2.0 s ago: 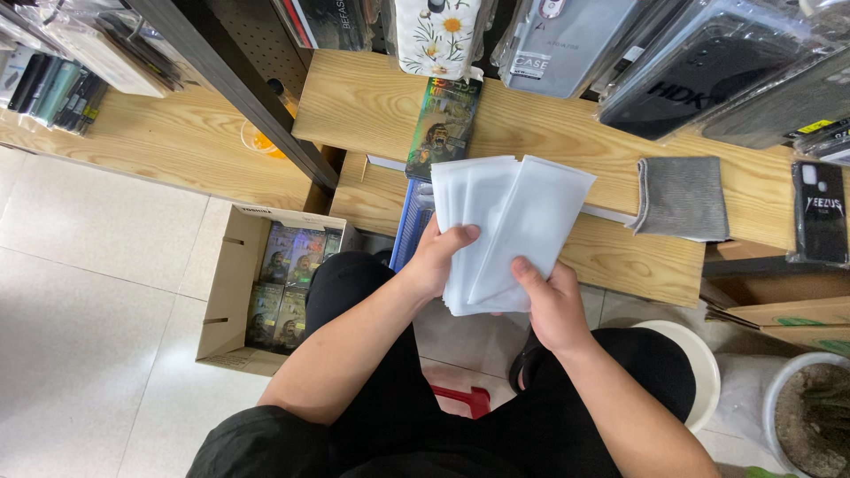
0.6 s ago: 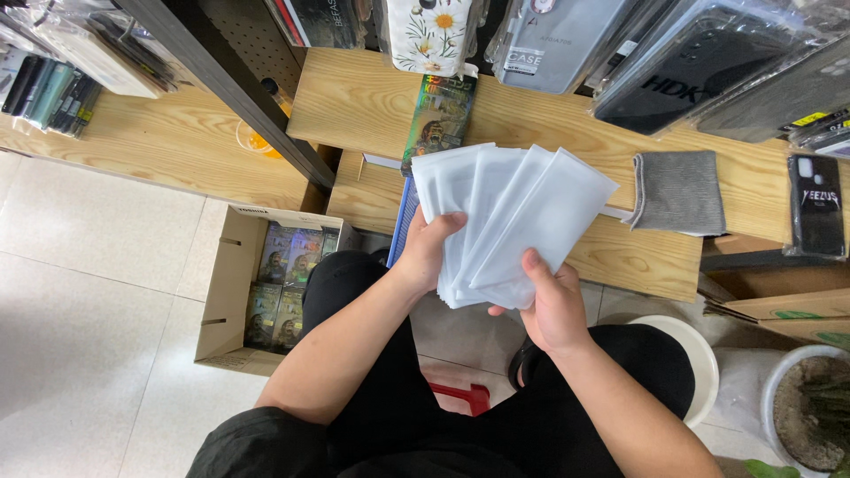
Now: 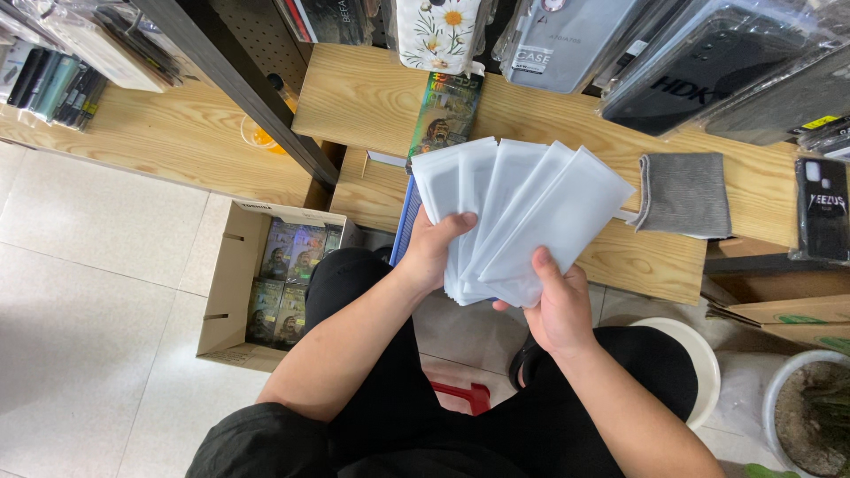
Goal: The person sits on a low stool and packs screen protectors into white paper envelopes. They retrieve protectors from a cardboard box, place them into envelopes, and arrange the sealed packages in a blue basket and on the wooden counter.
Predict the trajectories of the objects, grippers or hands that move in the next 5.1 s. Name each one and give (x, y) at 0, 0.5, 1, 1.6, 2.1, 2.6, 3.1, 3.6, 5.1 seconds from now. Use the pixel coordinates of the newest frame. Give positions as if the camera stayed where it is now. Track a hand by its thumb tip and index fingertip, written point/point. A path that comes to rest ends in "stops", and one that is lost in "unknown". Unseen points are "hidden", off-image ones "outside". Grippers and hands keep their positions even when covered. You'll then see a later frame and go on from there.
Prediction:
stack of white screen protector sleeves: (515, 216) (513, 211) (509, 212) (511, 207) (517, 197) (522, 196) (525, 191) (524, 186) (544, 169)
left hand: (483, 214)/(475, 186) (478, 198)/(474, 174) (455, 197)/(463, 176) (457, 188)/(458, 166) (474, 179)/(462, 162) (460, 184)/(458, 170) (452, 180)/(451, 158) (445, 190)/(445, 161) (461, 176)/(465, 161)
right hand: (539, 239)/(518, 255) (546, 237)/(523, 249) (543, 238)/(520, 251) (551, 232)/(528, 243) (562, 226)/(541, 232) (571, 226)/(548, 230) (577, 225)/(555, 226) (584, 221)/(561, 225) (616, 213)/(589, 212)

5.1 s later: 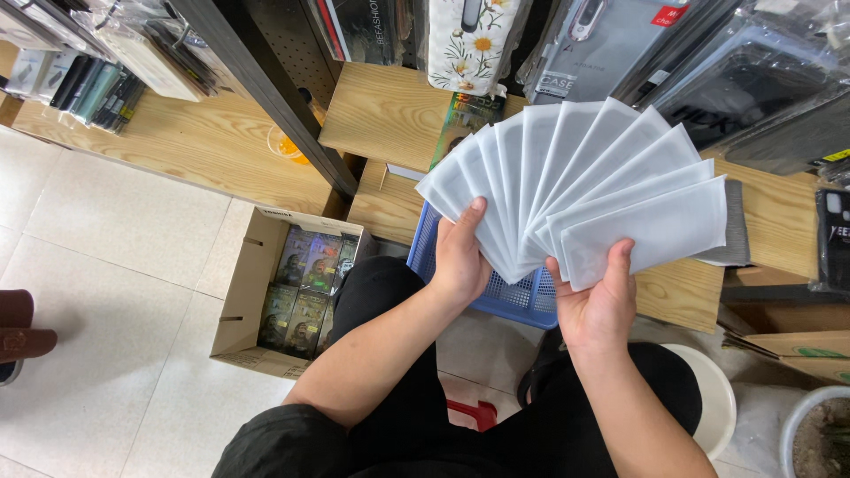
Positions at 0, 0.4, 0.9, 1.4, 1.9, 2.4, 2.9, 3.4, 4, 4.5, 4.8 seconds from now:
stack of white screen protector sleeves: (564, 189) (570, 186) (604, 175) (503, 193) (550, 170) (573, 142) (567, 149) (557, 152) (563, 154) (533, 159) (514, 174)
left hand: (483, 192)/(487, 178) (472, 198)/(483, 183) (484, 199)/(490, 172) (518, 210)/(513, 196) (555, 211)/(545, 182) (559, 161)/(559, 128) (541, 167)/(541, 111) (553, 170)/(541, 120) (563, 177)/(546, 118) (586, 204)/(502, 128) (563, 199)/(497, 150)
right hand: (635, 235)/(607, 233) (640, 234)/(614, 231) (664, 237)/(640, 227) (523, 246)/(566, 196) (562, 209)/(585, 177) (572, 168)/(594, 157) (545, 168)/(578, 137) (545, 169)/(567, 140) (550, 173)/(575, 143) (527, 203)/(549, 180) (511, 216)/(534, 206)

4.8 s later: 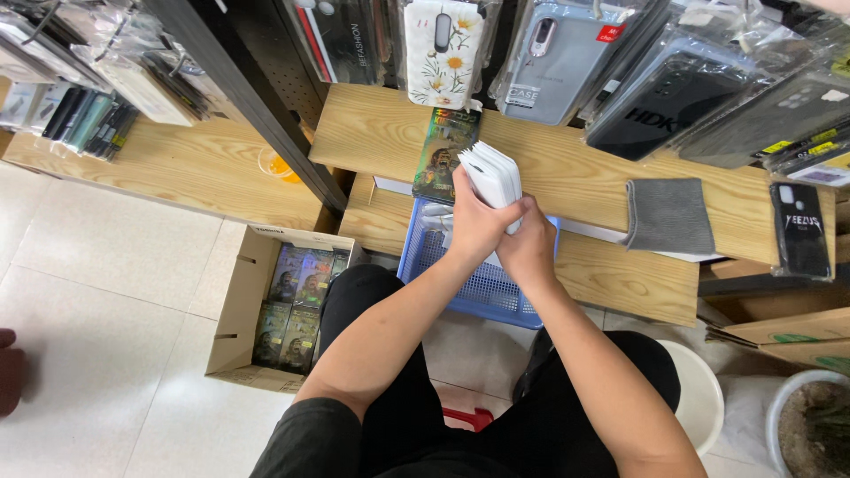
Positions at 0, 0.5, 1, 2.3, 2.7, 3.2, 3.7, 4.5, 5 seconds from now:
stack of white screen protector sleeves: (493, 179) (554, 253) (501, 328) (482, 463) (475, 401) (407, 438) (367, 449) (361, 442) hidden
green holographic screen protector box: (445, 153) (457, 159) (423, 374) outside outside outside outside outside (261, 463)
left hand: (537, 197)/(476, 157) (468, 206)/(440, 157) (444, 386)/(426, 325) (377, 432)/(356, 395) (373, 448)/(352, 409) (364, 477)/(350, 424) outside/(355, 429) outside/(313, 447) (319, 457)/(327, 446)
right hand: (493, 218)/(513, 208) (538, 263)/(546, 251) (492, 355)/(489, 317) (457, 469)/(426, 409) (433, 434)/(426, 393) (423, 455)/(429, 411) (382, 475)/(369, 452) (404, 435)/(413, 412) (400, 435)/(407, 397)

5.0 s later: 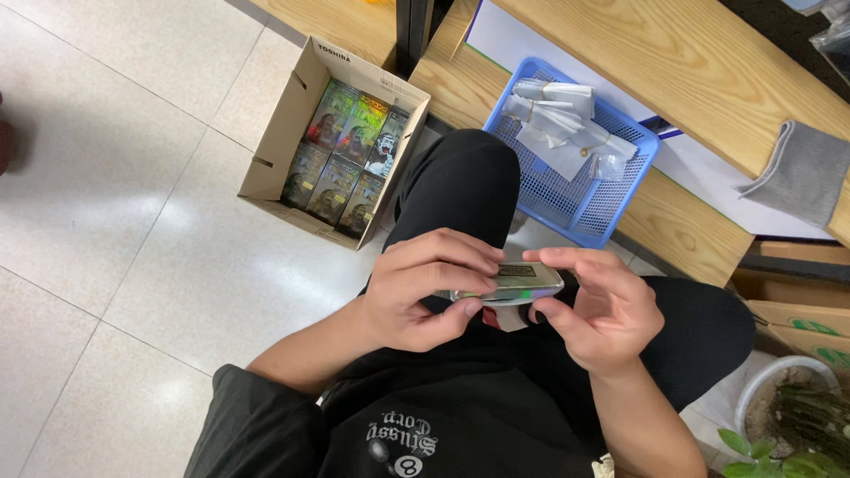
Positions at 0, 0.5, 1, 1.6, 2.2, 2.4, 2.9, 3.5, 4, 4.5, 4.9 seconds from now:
green holographic screen protector box: (511, 280) (502, 287) (498, 289) (501, 287) (502, 278) (498, 242) (358, 153) (324, 114) (319, 113) (323, 126) (338, 122)
left hand: (484, 298)/(493, 290) (493, 308)/(504, 304) (496, 307)/(504, 309) (503, 314)/(506, 305) (510, 300)/(516, 300) (515, 291)/(503, 254) (360, 216)/(326, 152) (333, 133)/(306, 102) (324, 137)/(304, 103) (326, 136)/(309, 143) (325, 142)/(313, 140)
right hand: (537, 303)/(570, 266) (545, 305)/(551, 291) (545, 305)/(547, 298) (533, 306)/(543, 292) (519, 298)/(521, 292) (549, 259)/(562, 247) (429, 211)/(435, 186) (413, 201)/(415, 197) (393, 185)/(396, 182) (396, 173)/(399, 172) (397, 171)/(401, 170)

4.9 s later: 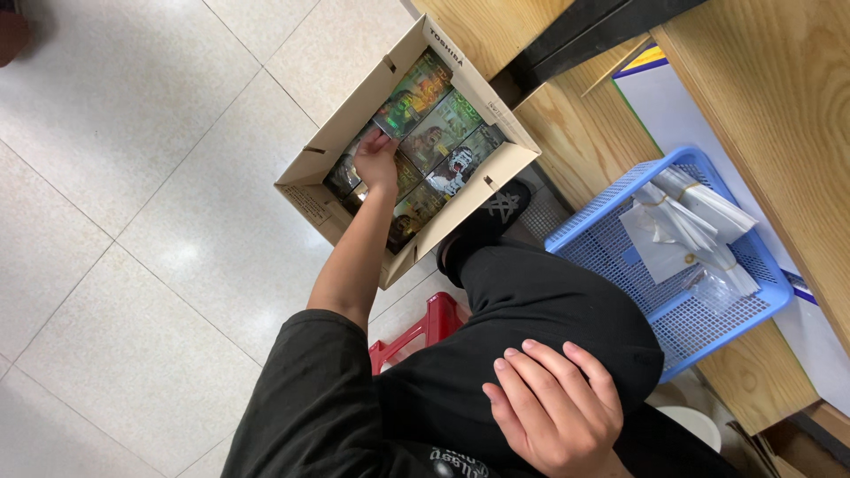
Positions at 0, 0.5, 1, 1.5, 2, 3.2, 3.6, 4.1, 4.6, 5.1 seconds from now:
green holographic screen protector box: (413, 96) (416, 93) (420, 91) (444, 122) stops
bundle of translucent white sleeves: (705, 203) (705, 203) (705, 203) (705, 203) (705, 203) (751, 298) (759, 382) (745, 419) (720, 444) (690, 423)
yellow rubber band: hidden hidden hidden hidden hidden (795, 347) outside outside outside outside
left hand: (394, 139)/(380, 131) (392, 135)/(383, 127) (420, 139)/(414, 112) (394, 210)/(380, 183) (480, 319)/(508, 283) outside/(783, 435) outside outside outside outside
right hand: (493, 383)/(497, 366) (486, 377)/(490, 360) (498, 376)/(501, 357) (527, 411)/(539, 360) (721, 340)/(739, 300) (797, 398)/(835, 392) outside outside outside outside

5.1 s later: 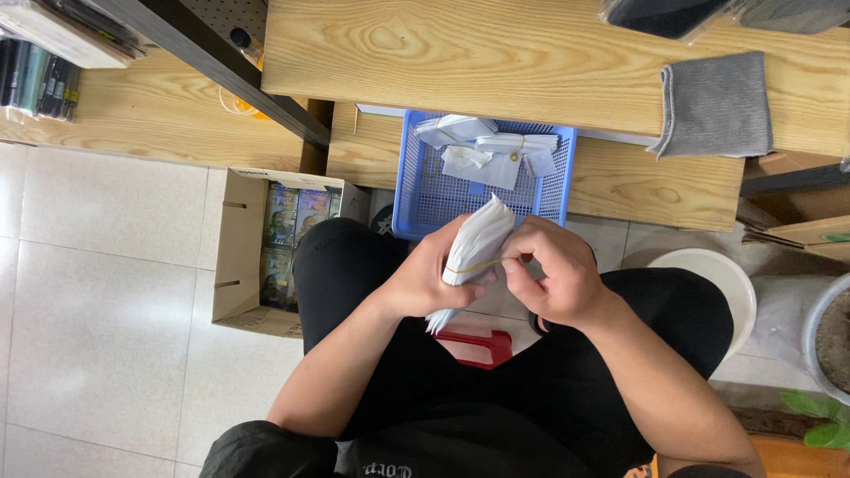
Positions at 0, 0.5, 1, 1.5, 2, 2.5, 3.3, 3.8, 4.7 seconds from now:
bundle of translucent white sleeves: (469, 259) (475, 273) (422, 216) (432, 209) (462, 204) (504, 177) (502, 180) (513, 173) (481, 214)
yellow rubber band: (481, 267) (543, 144) hidden hidden hidden hidden hidden hidden hidden
left hand: (486, 299)/(499, 233) (498, 302)/(509, 280) (405, 210)/(453, 191) (421, 196)/(437, 185) (447, 227)/(448, 189) (497, 202)/(493, 167) (471, 194)/(478, 154) (479, 182)/(485, 163) (497, 215)/(524, 184)
right hand: (506, 253)/(508, 262) (557, 145)/(564, 149) (515, 202)/(516, 194) (457, 245)/(472, 217) (481, 232)/(490, 227) (522, 212)/(531, 201) (535, 209)/(537, 200) (545, 195)/(547, 189) (493, 244)/(490, 234)

